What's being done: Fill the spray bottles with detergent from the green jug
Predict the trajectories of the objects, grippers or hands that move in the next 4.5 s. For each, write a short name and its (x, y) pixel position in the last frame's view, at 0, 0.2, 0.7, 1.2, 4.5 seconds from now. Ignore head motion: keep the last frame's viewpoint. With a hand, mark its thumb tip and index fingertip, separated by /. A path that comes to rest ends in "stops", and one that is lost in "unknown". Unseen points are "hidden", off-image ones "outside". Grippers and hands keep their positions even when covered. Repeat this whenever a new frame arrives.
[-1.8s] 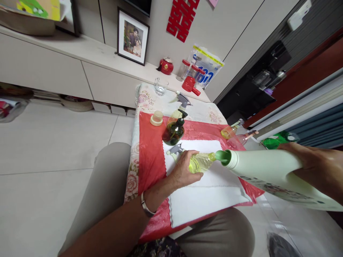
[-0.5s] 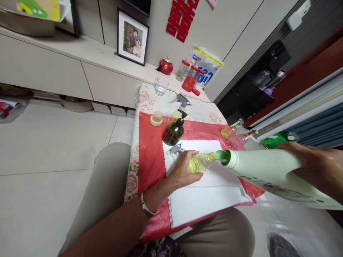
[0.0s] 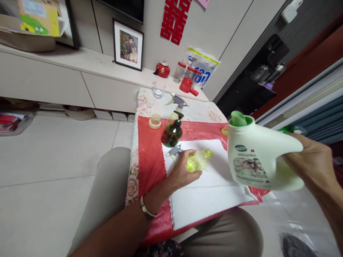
pale green detergent jug: (260, 156) (248, 143) (224, 141) (228, 141) (228, 141)
yellow spray bottle: (198, 161) (199, 162) (197, 163) (197, 165) (208, 176)
grey trigger spray head: (175, 151) (175, 151) (175, 151) (175, 151) (245, 180)
left hand: (197, 172)/(195, 152) (198, 173)/(195, 153) (200, 176)/(196, 154) (201, 176)/(197, 153) (238, 203)/(232, 208)
right hand: (278, 146)/(277, 142) (263, 140)/(265, 143) (238, 141)/(238, 143) (226, 166)/(227, 160) unknown

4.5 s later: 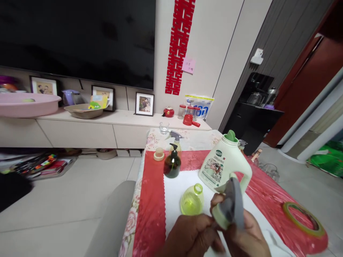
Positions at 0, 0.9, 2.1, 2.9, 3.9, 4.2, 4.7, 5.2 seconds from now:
yellow spray bottle: (192, 201) (199, 201) (198, 200) (193, 201) stops
grey trigger spray head: (232, 205) (290, 207) (214, 184) (207, 187) stops
left hand: (216, 228)/(223, 243) (203, 201)/(205, 189) (204, 199)/(205, 189) (201, 198)/(200, 187) (199, 199)/(199, 185) (199, 193)/(200, 186) (197, 191)/(199, 185) (195, 191)/(195, 186)

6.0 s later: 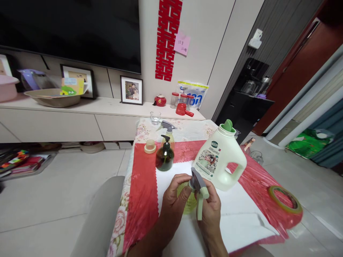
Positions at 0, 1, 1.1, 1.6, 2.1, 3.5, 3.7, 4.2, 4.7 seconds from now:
grey trigger spray head: (199, 183) (193, 182) (193, 182) (193, 180) (193, 179) (197, 180) (197, 180) (199, 181) (200, 182)

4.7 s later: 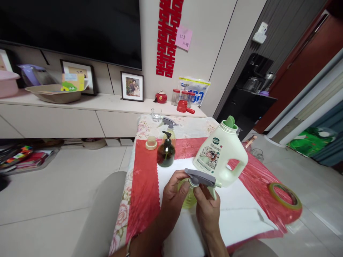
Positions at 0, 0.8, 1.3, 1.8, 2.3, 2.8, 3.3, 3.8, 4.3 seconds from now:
grey trigger spray head: (201, 178) (201, 181) (200, 183) (196, 183) (193, 181) (193, 179) (195, 178) (197, 176) (199, 177)
right hand: (195, 188)/(194, 177) (191, 189)/(192, 178) (194, 186)/(192, 176) (194, 188)/(192, 175) (193, 188)/(192, 177) (194, 187)/(192, 178) (195, 187)/(194, 178) (191, 197)/(199, 181) (183, 201)/(198, 180)

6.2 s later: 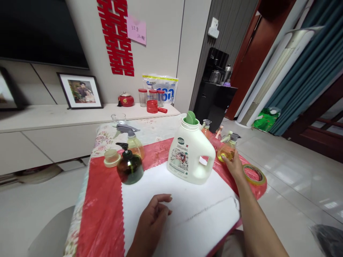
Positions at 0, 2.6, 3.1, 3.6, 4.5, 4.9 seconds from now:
pale green detergent jug: (190, 152) hidden (205, 155) (198, 156) (191, 157) (191, 157)
yellow spray bottle: (226, 152) hidden hidden (192, 170) stops
grey trigger spray head: (233, 137) (226, 139) stops
dark green round bottle: (130, 169) (130, 169) (131, 164) (133, 160) (161, 196) (163, 197)
black pump head with tube: (124, 149) (124, 149) (129, 149) (129, 141) (162, 177) (163, 181)
left hand: (168, 206)/(169, 199) (135, 195)/(136, 180) (140, 170)/(119, 153) (142, 168)/(125, 152) (165, 203)/(153, 180) (166, 205)/(153, 181)

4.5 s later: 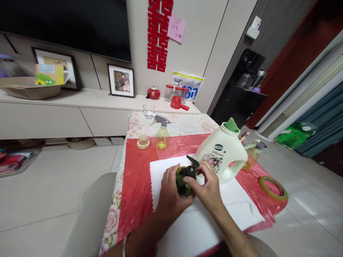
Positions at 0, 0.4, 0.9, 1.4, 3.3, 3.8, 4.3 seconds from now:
pale green detergent jug: (221, 153) (221, 153) (221, 153) (221, 153) (308, 207) (282, 190) (262, 176)
dark green round bottle: (185, 182) (186, 183) (184, 181) (177, 174) stops
black pump head with tube: (192, 165) (193, 168) (194, 164) (242, 160) (189, 193) stops
left hand: (187, 188)/(181, 166) (188, 190)/(181, 167) (188, 189)/(180, 166) (182, 181)/(170, 161) (180, 177)/(167, 159) stops
right hand: (186, 176)/(193, 174) (187, 177)/(190, 157) (189, 174)/(189, 160) (239, 164)/(243, 152) (243, 150)/(240, 146) unknown

